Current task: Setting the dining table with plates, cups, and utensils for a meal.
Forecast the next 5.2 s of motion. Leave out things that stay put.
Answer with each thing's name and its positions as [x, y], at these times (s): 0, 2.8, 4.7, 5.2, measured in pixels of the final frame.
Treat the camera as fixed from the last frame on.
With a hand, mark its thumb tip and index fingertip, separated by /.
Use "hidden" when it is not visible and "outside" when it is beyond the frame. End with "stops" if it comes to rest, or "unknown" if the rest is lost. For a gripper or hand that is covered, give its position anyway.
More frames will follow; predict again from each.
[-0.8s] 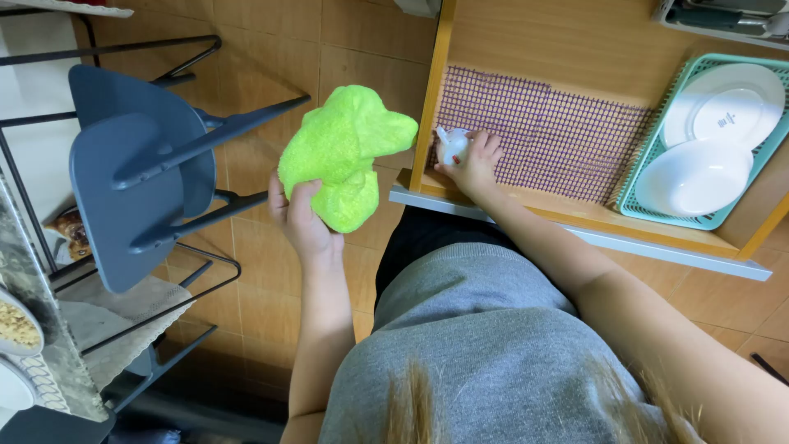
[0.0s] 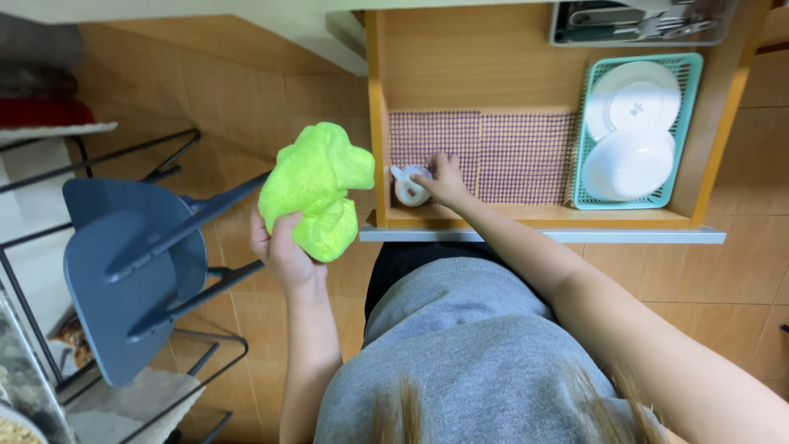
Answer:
lime green cloth: [314, 187] [437, 85] stops
white cup with red label: [412, 185] [413, 205] stops
left hand: [293, 213]/[275, 187] [442, 226]/[433, 228] [435, 146]/[395, 123] [438, 141]/[399, 118]

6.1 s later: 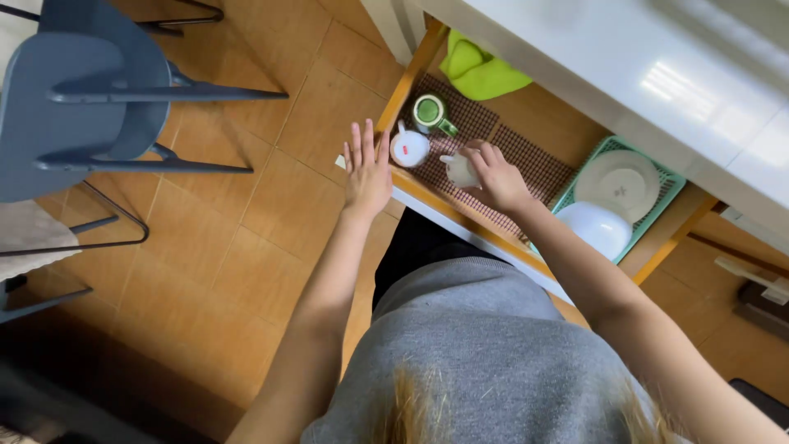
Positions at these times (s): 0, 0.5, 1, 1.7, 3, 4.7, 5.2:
lime green cloth: [483, 72] [483, 72] [483, 72] [483, 72] [494, 67] [638, 272] [561, 253]
white cup with red label: [462, 169] [440, 170] [442, 167] [452, 169] stops
left hand: [390, 164]/[384, 127] [386, 179]/[380, 151] [387, 183]/[379, 154] [398, 206]/[377, 154] [502, 104]/[499, 80] [627, 183]/[639, 189] [555, 184]/[566, 192]
right hand: [463, 193]/[461, 151] [446, 176]/[431, 162] [445, 181]/[434, 166] [607, 237]/[628, 231] [556, 290]/[574, 295] unknown

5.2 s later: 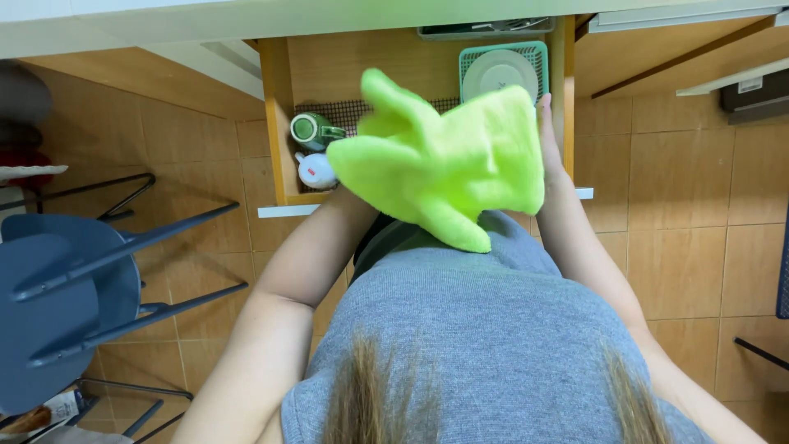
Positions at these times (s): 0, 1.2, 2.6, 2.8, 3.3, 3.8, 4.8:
lime green cloth: [444, 160] [462, 123] [513, 62] [513, 94] [450, 79] [438, 132] [408, 94]
left hand: [389, 110]/[406, 111] [353, 93]/[375, 93] [237, 30]/[249, 27] [246, 59]/[240, 40] [474, 88]/[461, 45] [418, 95]/[405, 80] [362, 110]/[357, 98]
right hand: [545, 96]/[485, 98] [602, 95]/[565, 87] unknown

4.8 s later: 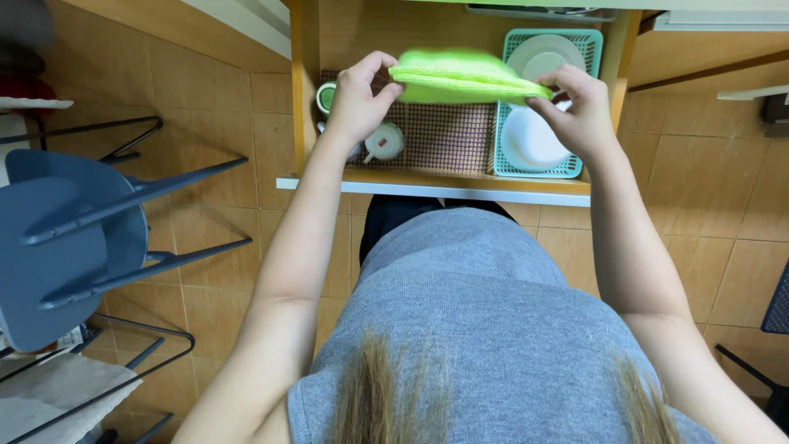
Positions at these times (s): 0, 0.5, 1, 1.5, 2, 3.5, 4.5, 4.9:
lime green cloth: [462, 78] [453, 105] [455, 88] [455, 88] [455, 88] hidden hidden hidden
wooden drawer: [456, 117] [456, 117] [456, 117] [463, 101] [465, 70] [520, 0] stops
short wooden cabinet door: hidden hidden hidden hidden hidden [374, 47] [377, 78] [333, 90]
short wooden cabinet door: hidden hidden hidden hidden hidden [532, 57] [564, 90] [560, 99]
left hand: [400, 82]/[397, 68] [427, 135]/[437, 89] [329, 148]/[274, 129] [322, 159]/[274, 166] [305, 101]/[270, 100] [382, 45]/[396, 46] [387, 106]/[392, 110] [327, 135]/[330, 132]
right hand: [529, 95]/[535, 82] [488, 131]/[492, 98] [573, 185]/[605, 177] [575, 179]/[582, 180] [591, 102]/[590, 100] [545, 58]/[517, 56] [562, 130]/[560, 130] [583, 121]/[592, 118]

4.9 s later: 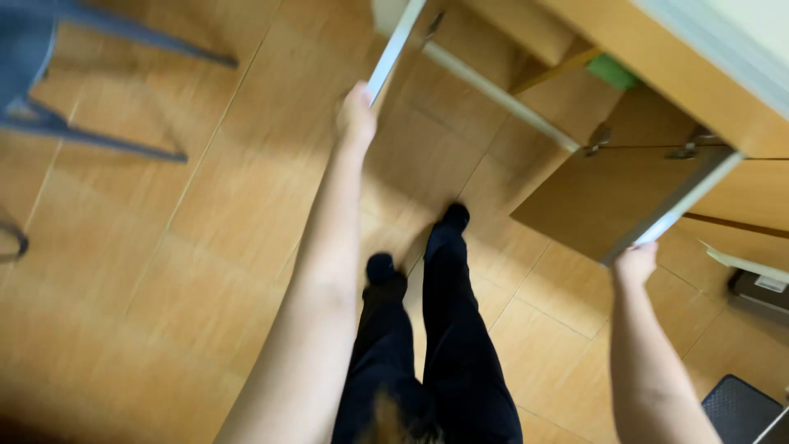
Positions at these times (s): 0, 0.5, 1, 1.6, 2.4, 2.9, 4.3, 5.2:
short wooden cabinet door: [401, 52] [333, 83] [374, 91] [456, 119] [499, 57] [531, 31] [545, 68] [545, 68]
short wooden cabinet door: [616, 203] [624, 218] [633, 229] [644, 226] [618, 169] [645, 121] [678, 148] [678, 148]
tall wooden cabinet door: [746, 195] [746, 195] [746, 195] [746, 195] [746, 195] [746, 195] outside outside
tall wooden cabinet door: hidden hidden hidden hidden [731, 250] [731, 250] [731, 250] outside
left hand: [362, 101]/[366, 100] [319, 77]/[322, 73] [313, 90]/[319, 85] [435, 124]/[435, 130] [520, 103]/[519, 113] [555, 54]/[556, 64] [546, 307]/[539, 294] outside
right hand: [632, 238]/[638, 239] [653, 274]/[670, 275] [657, 291]/[680, 291] [658, 272]/[666, 269] [599, 196]/[580, 197] [597, 109]/[593, 108] outside outside

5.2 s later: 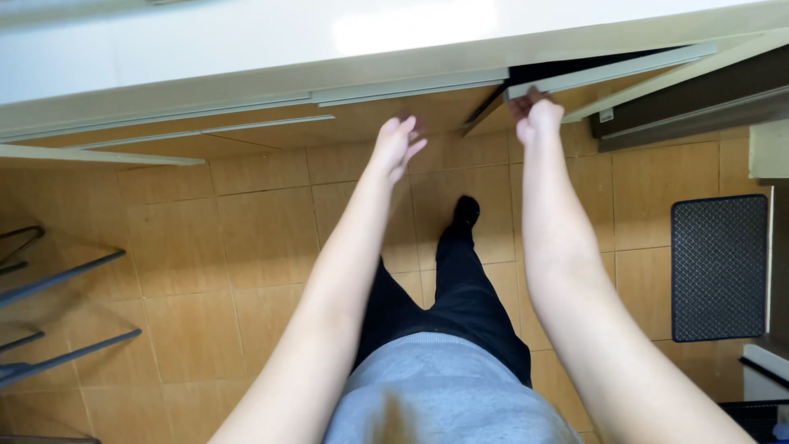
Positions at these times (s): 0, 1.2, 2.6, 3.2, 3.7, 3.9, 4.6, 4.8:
tall wooden cabinet door: [407, 109] [348, 196] [345, 175] [381, 150] [377, 118] [376, 116] [379, 107] [382, 103]
tall wooden cabinet door: [592, 90] [565, 109] [553, 96] [553, 96] [553, 96] [553, 96] [558, 80] [560, 81]
left hand: [410, 123]/[411, 118] [331, 217]/[334, 220] [346, 218]/[347, 218] [424, 151]/[427, 143] [414, 115]/[412, 108] [414, 106]/[410, 104] [413, 105]/[413, 99] [413, 98]/[411, 94]
right hand: [534, 90]/[533, 89] [550, 93]/[540, 90] [579, 249]/[573, 255] [582, 196]/[576, 198] [619, 219]/[615, 225] [593, 177]/[587, 182] [522, 83]/[521, 76] [524, 80]/[523, 74]

